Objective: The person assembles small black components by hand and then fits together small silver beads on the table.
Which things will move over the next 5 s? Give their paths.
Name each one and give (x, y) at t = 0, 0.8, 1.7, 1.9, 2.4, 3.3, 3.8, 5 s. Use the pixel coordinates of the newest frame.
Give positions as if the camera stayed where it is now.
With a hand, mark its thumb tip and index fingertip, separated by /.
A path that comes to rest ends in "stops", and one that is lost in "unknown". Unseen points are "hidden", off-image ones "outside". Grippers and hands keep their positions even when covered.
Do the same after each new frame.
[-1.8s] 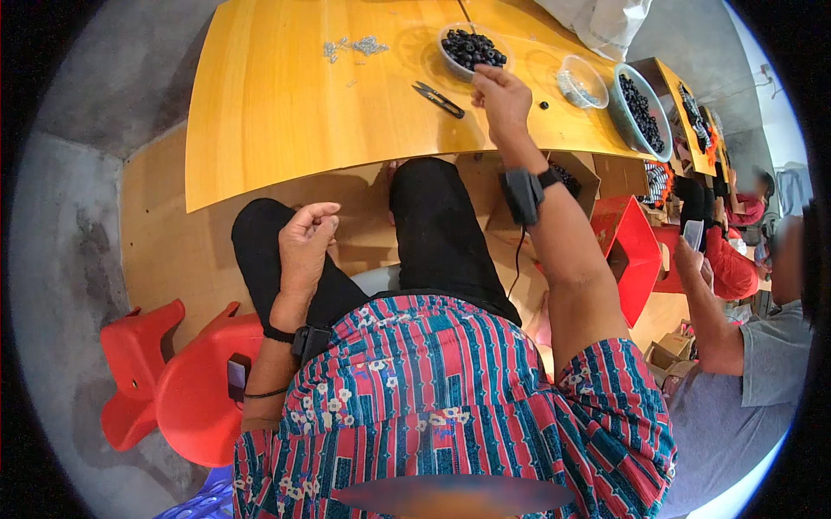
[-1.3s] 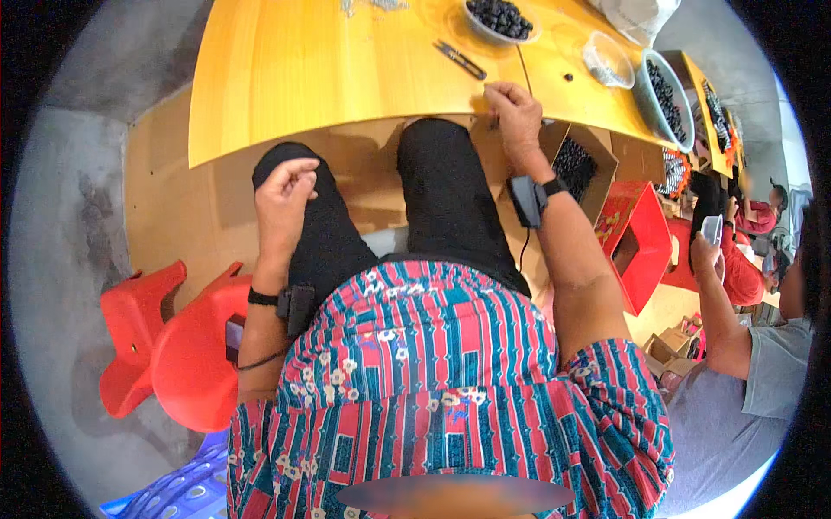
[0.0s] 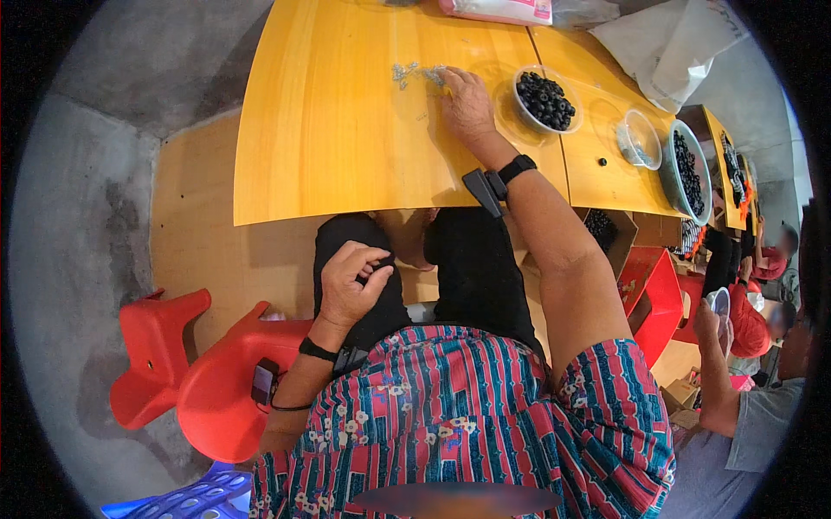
left hand: (385, 267)/(384, 254) (375, 130)/(379, 115) (382, 135)/(384, 114) (376, 136)/(375, 107) (391, 150)/(388, 98) (398, 155)/(394, 102) (396, 150)/(393, 103) (375, 133)/(372, 107)
right hand: (446, 96)/(442, 75) (450, 130)/(444, 112) (461, 128)/(457, 110) (458, 129)/(445, 111) (461, 130)/(443, 110) (461, 139)/(458, 117) (465, 125)/(461, 114) (461, 177)/(456, 170)

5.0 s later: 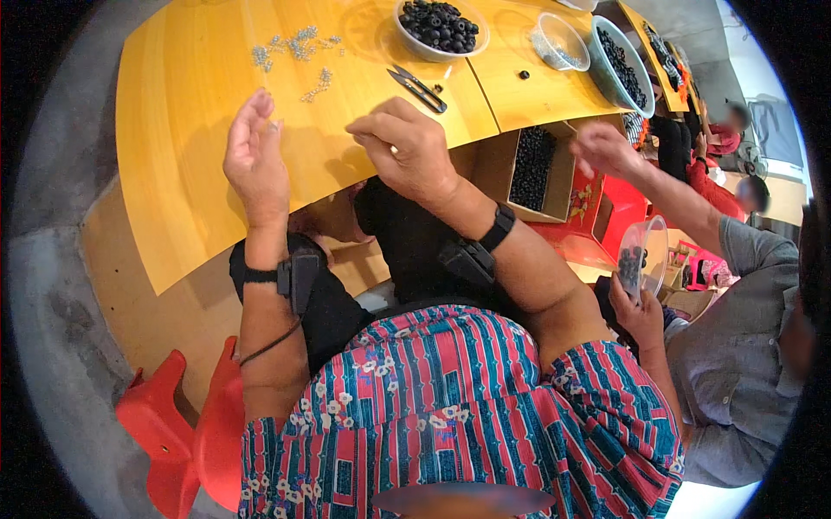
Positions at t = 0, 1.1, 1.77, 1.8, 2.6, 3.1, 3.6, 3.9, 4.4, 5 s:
small black round component: (438, 88) (435, 99) (502, 109) (505, 110) hidden hidden hidden hidden (422, 126) (355, 178)
left hand: (269, 121)/(259, 97) (263, 160)/(257, 140) (258, 167)/(249, 146) (257, 168)/(249, 146) unknown
right hand: (368, 134)/(360, 129) (434, 104)/(433, 93) (496, 98)/(490, 96) (503, 97)/(496, 95) (500, 77)/(509, 79) (495, 72)/(503, 71) (495, 109)/(489, 110) (472, 130)/(458, 132) (419, 129)/(416, 101) (360, 176)/(352, 126)

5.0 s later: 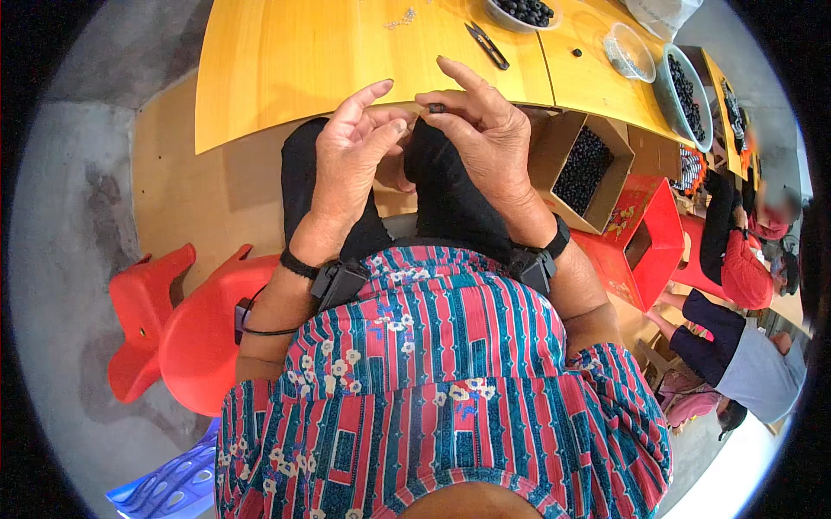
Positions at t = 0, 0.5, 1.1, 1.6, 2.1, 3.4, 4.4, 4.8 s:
small black round component: (436, 108) (414, 127) (411, 117) (419, 117) (426, 116) hidden (555, 50) (555, 50)
left hand: (399, 121)/(388, 87) (405, 121)/(395, 88) (401, 113)/(399, 82) (399, 112)/(392, 84) (394, 120)/(393, 98) (350, 176)/(351, 150) (331, 155)/(335, 134) (317, 157)/(315, 138)
right hand: (435, 116)/(441, 64) (418, 128)/(410, 82) (417, 119)/(411, 104) (414, 120)/(408, 105) (429, 112)/(432, 109) (505, 25)/outside (436, 170)/(430, 149) (449, 162)/(442, 144)

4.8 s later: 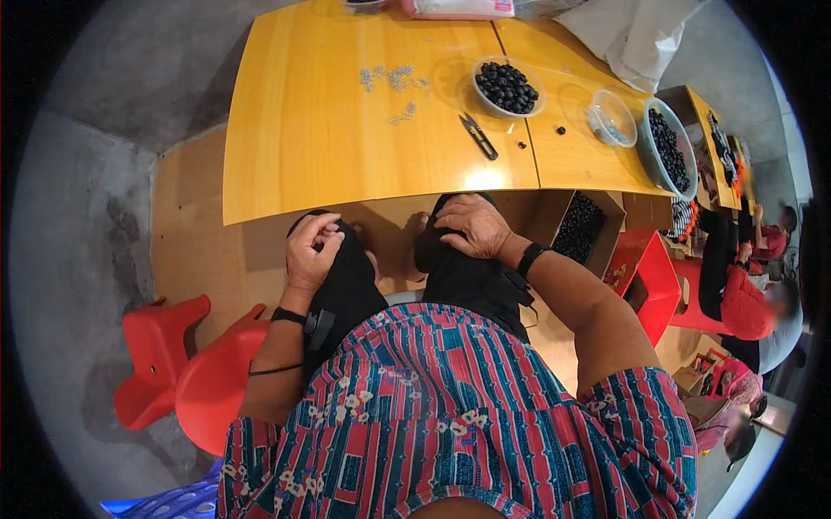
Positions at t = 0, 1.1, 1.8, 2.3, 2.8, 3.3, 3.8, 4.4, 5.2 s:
left hand: (339, 234)/(337, 217) (379, 206)/(382, 192) (394, 138)/(393, 124) (400, 140)/(394, 118) stops
right hand: (448, 241)/(443, 225) (433, 157)/(425, 137) (440, 145)/(431, 123) (448, 142)/(446, 127) (434, 136)/(426, 124) (426, 136)/(423, 124) (428, 135)/(423, 128) (432, 132)/(435, 130) (434, 129)/(429, 117)

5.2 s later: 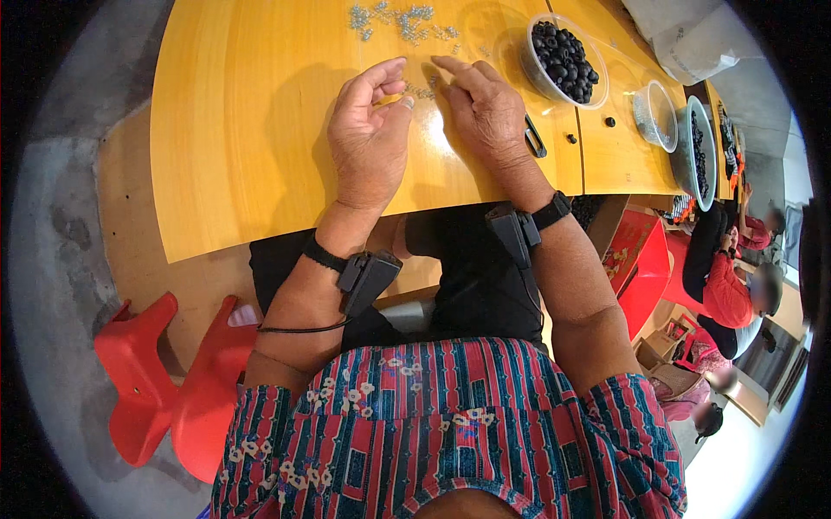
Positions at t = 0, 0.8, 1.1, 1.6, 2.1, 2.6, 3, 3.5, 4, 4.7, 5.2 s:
small cluster of silver beads: hidden (436, 84) (431, 94) (426, 96) (428, 94) (431, 93) (429, 96) (426, 101) (425, 96) (431, 99) (431, 101)
left hand: (406, 102)/(399, 66) (408, 102)/(401, 66) (426, 104)/(416, 68) (417, 102)/(409, 67) (420, 101)/(411, 67) (425, 103)/(419, 67) (426, 104)/(421, 68) (421, 102)/(413, 65) (419, 102)/(412, 64) (420, 106)/(413, 60) (422, 107)/(404, 52)
right hand: (450, 86)/(444, 70) (450, 88)/(454, 82) (441, 101)/(451, 89) (431, 110)/(440, 88) (440, 102)/(443, 88) (446, 100)/(444, 91) (442, 104)/(445, 93) (437, 109)/(430, 89) (440, 108)/(437, 95) (432, 111)/(425, 85) (431, 112)/(426, 92)

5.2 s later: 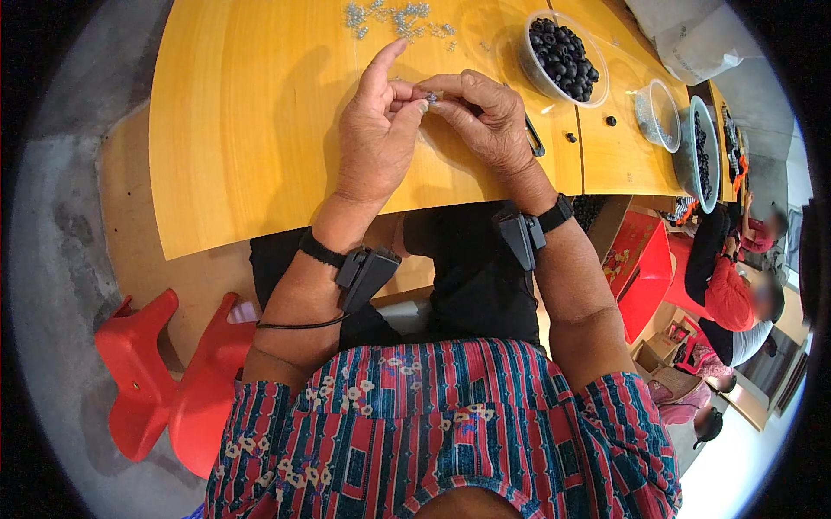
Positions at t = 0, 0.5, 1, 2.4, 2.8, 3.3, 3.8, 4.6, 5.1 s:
right hand: (432, 109)/(426, 88) (431, 107)/(436, 86) (430, 109)/(428, 84) (444, 97)/(432, 83) (443, 97)/(424, 84) (437, 99)/(432, 87) (437, 103)/(441, 95) stops

